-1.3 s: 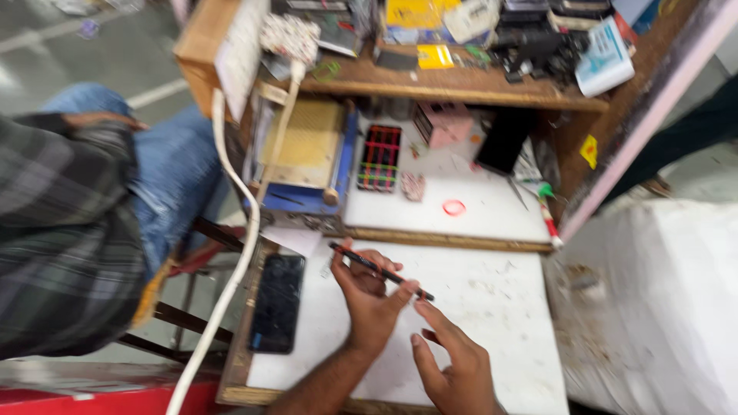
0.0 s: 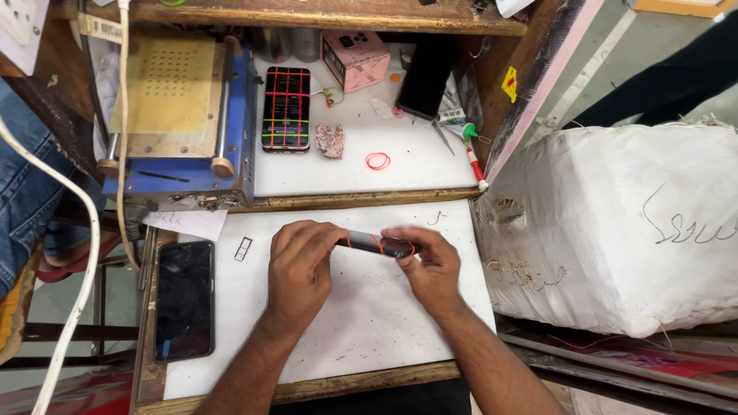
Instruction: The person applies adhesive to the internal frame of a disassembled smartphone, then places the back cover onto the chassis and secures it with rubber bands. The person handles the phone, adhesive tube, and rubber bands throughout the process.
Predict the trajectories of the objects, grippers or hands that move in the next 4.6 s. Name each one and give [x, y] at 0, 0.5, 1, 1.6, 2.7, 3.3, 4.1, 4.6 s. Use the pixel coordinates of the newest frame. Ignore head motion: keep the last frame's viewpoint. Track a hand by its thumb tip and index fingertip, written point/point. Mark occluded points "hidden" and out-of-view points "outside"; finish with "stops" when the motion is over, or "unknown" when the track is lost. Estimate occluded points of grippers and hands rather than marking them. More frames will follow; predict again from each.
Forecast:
black smartphone with orange bands: [371, 243] [369, 270] [355, 223] [304, 195] [343, 259] [342, 286] [347, 288] [338, 270]
red-orange rubber band: [377, 160] [377, 160] [377, 160] [379, 156] [384, 218] [372, 238] [375, 246] [359, 238]
left hand: [326, 245]/[342, 228] [360, 261]/[362, 221] [348, 243]/[343, 223] [309, 211]/[298, 193] [346, 245]/[344, 226] [357, 266]/[353, 240] [350, 266]/[347, 238] [345, 252]/[337, 225]
right hand: [398, 258]/[402, 227] [395, 233]/[378, 228] [371, 248]/[369, 256] [384, 165]/[386, 160] [392, 209]/[383, 226] [377, 242]/[382, 244] [392, 238]/[371, 263] [364, 257]/[363, 253]

